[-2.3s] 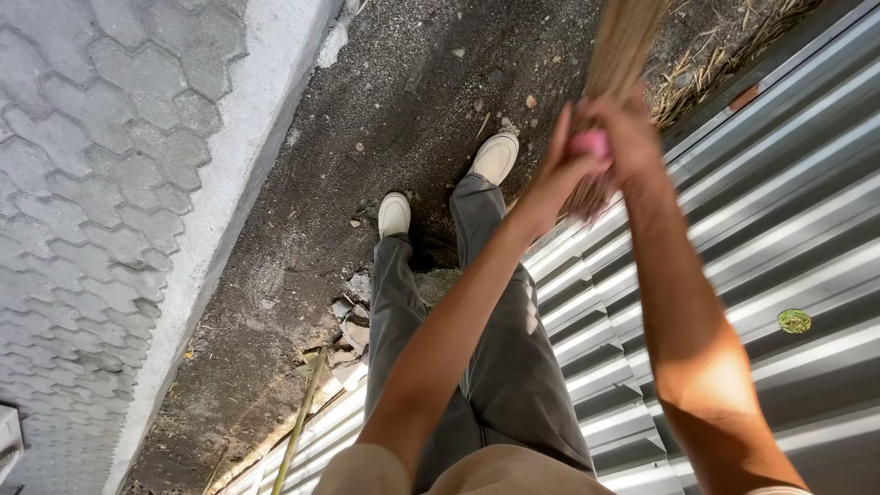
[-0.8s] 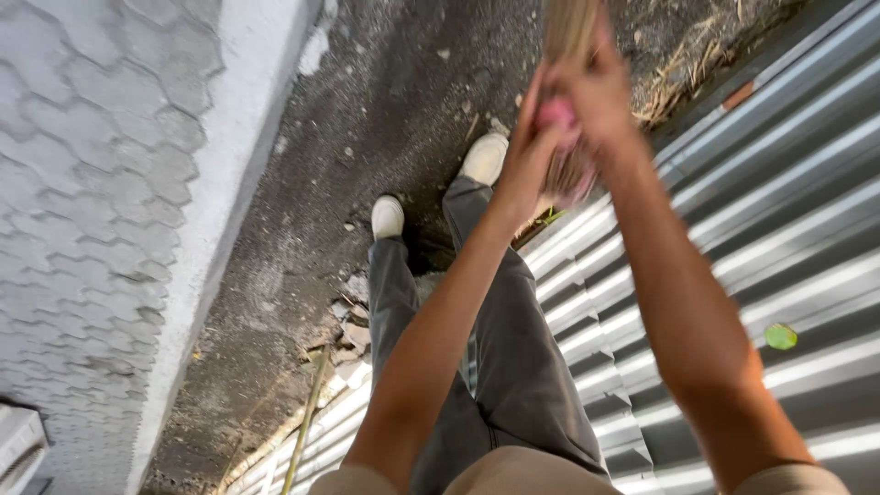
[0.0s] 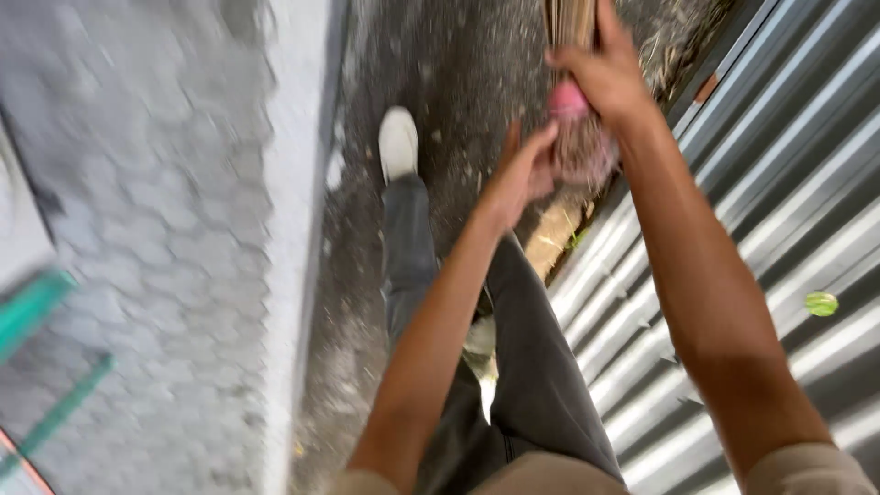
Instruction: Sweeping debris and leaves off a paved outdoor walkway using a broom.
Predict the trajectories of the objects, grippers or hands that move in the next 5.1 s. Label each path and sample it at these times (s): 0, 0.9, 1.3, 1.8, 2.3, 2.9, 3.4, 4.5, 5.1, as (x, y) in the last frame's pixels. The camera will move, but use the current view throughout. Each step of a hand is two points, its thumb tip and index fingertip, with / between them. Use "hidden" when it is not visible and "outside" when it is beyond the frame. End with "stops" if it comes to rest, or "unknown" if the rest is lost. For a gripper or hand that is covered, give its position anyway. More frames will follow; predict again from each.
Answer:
stick broom with pink band: (571, 41) (559, 38) (573, 113) (602, 191) (671, 41) outside (700, 63) outside outside
left hand: (553, 129)/(510, 120) (532, 130)/(506, 69) (572, 147)/(557, 164) (580, 243)/(566, 225) (661, 72)/(656, 17) outside (663, 115)/(666, 108) outside outside
right hand: (555, 60)/outside (522, 29)/(567, 37) (551, 127)/(544, 136) (574, 217)/(563, 210) (681, 25)/(674, 22) outside (649, 96)/(645, 101) outside outside

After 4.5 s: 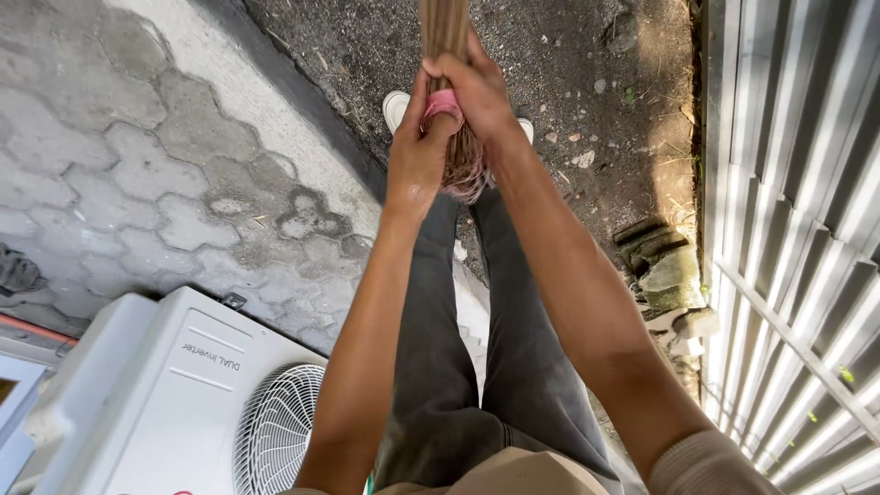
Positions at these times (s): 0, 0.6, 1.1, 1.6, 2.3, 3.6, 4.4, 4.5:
stick broom with pink band: (443, 41) (542, 23) (564, 68) outside (377, 50) (442, 190) (410, 163) (397, 74)
left hand: (455, 118)/(426, 62) (523, 90)/(528, 95) (563, 194)/(541, 141) (273, 27)/outside (469, 158)/(436, 141) (498, 225)/(468, 215) (451, 159)/(428, 155) (414, 77)/(386, 70)
right hand: (429, 61)/(444, 12) (519, 52)/(522, 71) (528, 131)/(547, 113) outside (405, 137)/(455, 131) (500, 181)/(493, 185) (453, 165)/(457, 154) (392, 79)/(403, 67)

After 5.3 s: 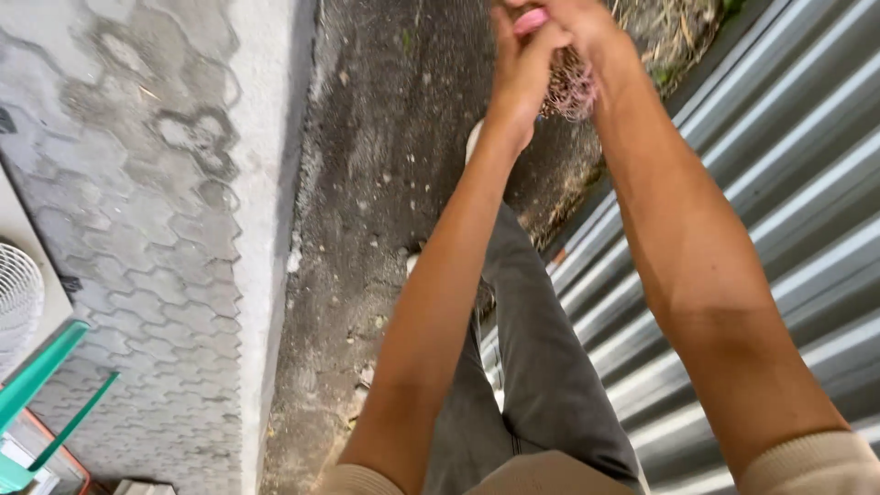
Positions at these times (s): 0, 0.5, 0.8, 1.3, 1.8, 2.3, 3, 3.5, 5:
stick broom with pink band: (536, 25) (475, 161) (648, 19) (605, 165) outside (658, 112) (646, 41) outside outside
left hand: (577, 36)/(515, 3) (533, 187)/(494, 176) (676, 39)/outside (596, 239)/(564, 198) (634, 35)/outside (619, 162)/(614, 145) (605, 88)/(594, 53) (652, 64)/(640, 30) outside
right hand: (507, 13)/(505, 8) (485, 187)/(487, 179) (598, 39)/(601, 21) (589, 175)/(571, 198) outside (638, 115)/(616, 119) (612, 60)/(614, 55) (622, 1)/(634, 18) outside

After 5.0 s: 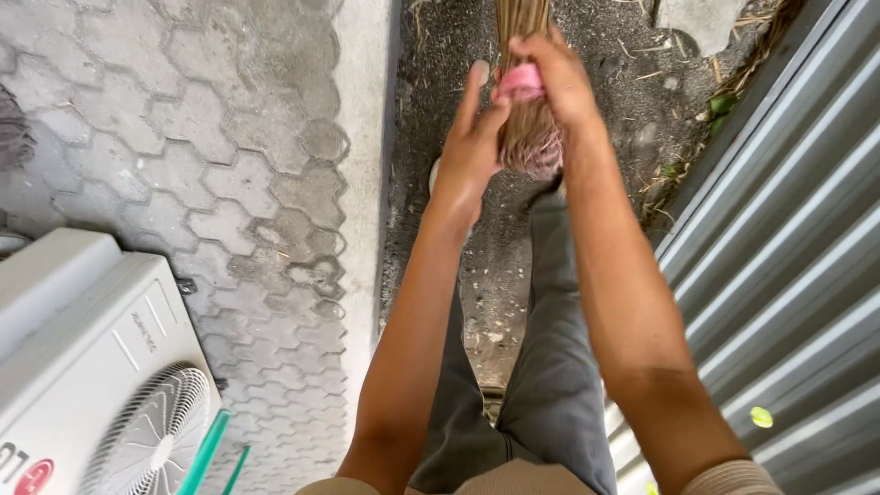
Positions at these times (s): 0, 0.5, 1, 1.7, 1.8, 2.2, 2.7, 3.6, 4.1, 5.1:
stick broom with pink band: (523, 30) (501, 183) outside (564, 76) (612, 50) (491, 233) outside outside outside (693, 33)
left hand: (503, 101)/(478, 67) (568, 225)/(531, 231) outside (642, 100)/(605, 82) (685, 82)/(637, 51) (566, 258)/(536, 243) outside outside outside (682, 178)/(617, 136)
right hand: (527, 47)/(538, 36) (518, 225)/(515, 227) outside (588, 90)/(576, 86) (619, 55)/(613, 31) (527, 256)/(520, 237) unknown

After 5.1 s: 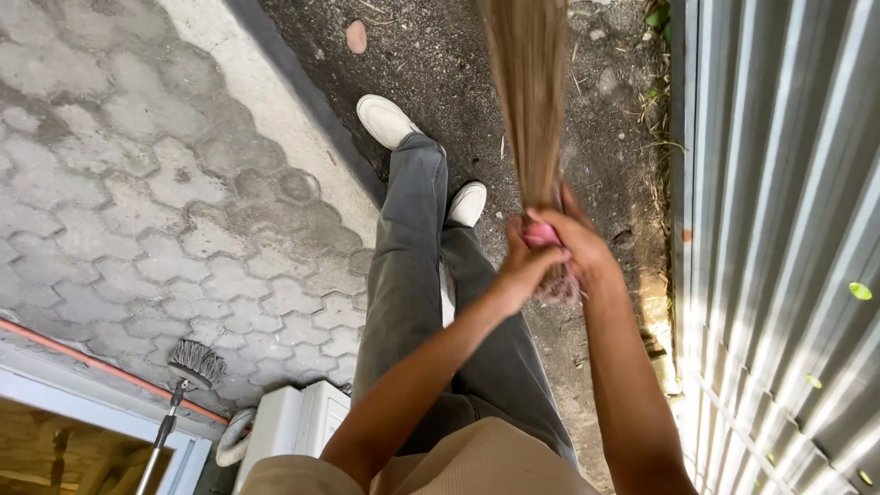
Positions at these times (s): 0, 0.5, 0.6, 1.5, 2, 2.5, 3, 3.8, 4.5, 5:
stick broom with pink band: (535, 138) (472, 87) (478, 86) (435, 76) outside outside outside outside (401, 79) outside
left hand: (582, 246)/(537, 211) (482, 111)/(482, 98) (498, 151)/(480, 113) (469, 173)/(419, 134) outside outside outside outside (464, 30)/(467, 27) outside
right hand: (507, 197)/(546, 167) (459, 79)/(465, 66) (469, 114)/(484, 84) (438, 121)/(463, 95) outside outside outside outside (465, 83)/(470, 60) outside

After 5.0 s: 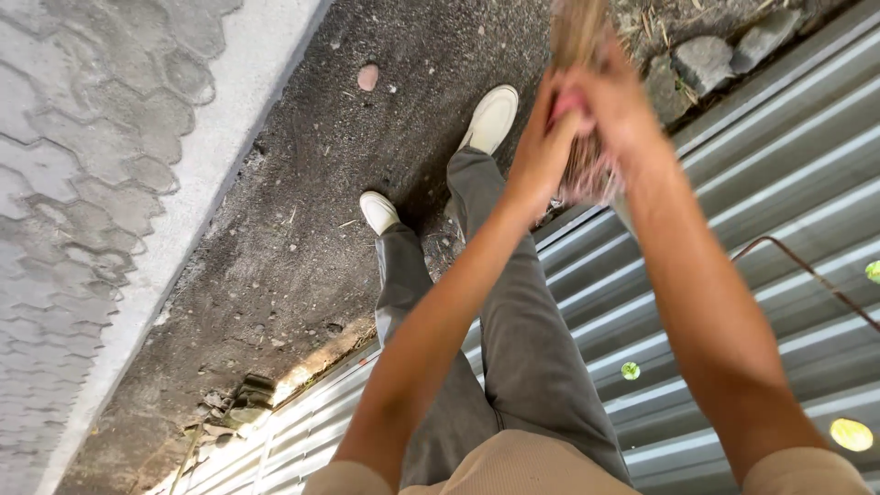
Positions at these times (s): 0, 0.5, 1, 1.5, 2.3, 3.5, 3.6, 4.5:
stick broom with pink band: (576, 52) (495, 22) (442, 129) outside outside outside outside hidden
left hand: (582, 120)/(551, 70) (547, 33)/(518, 30) (520, 178)/(474, 161) (704, 41)/(664, 25) (612, 65)/(587, 36) outside outside unknown
right hand: (559, 86)/(599, 30) (522, 50)/(503, 40) (482, 160)/(489, 143) (651, 43)/(670, 15) outside outside (84, 490)/(176, 484) unknown

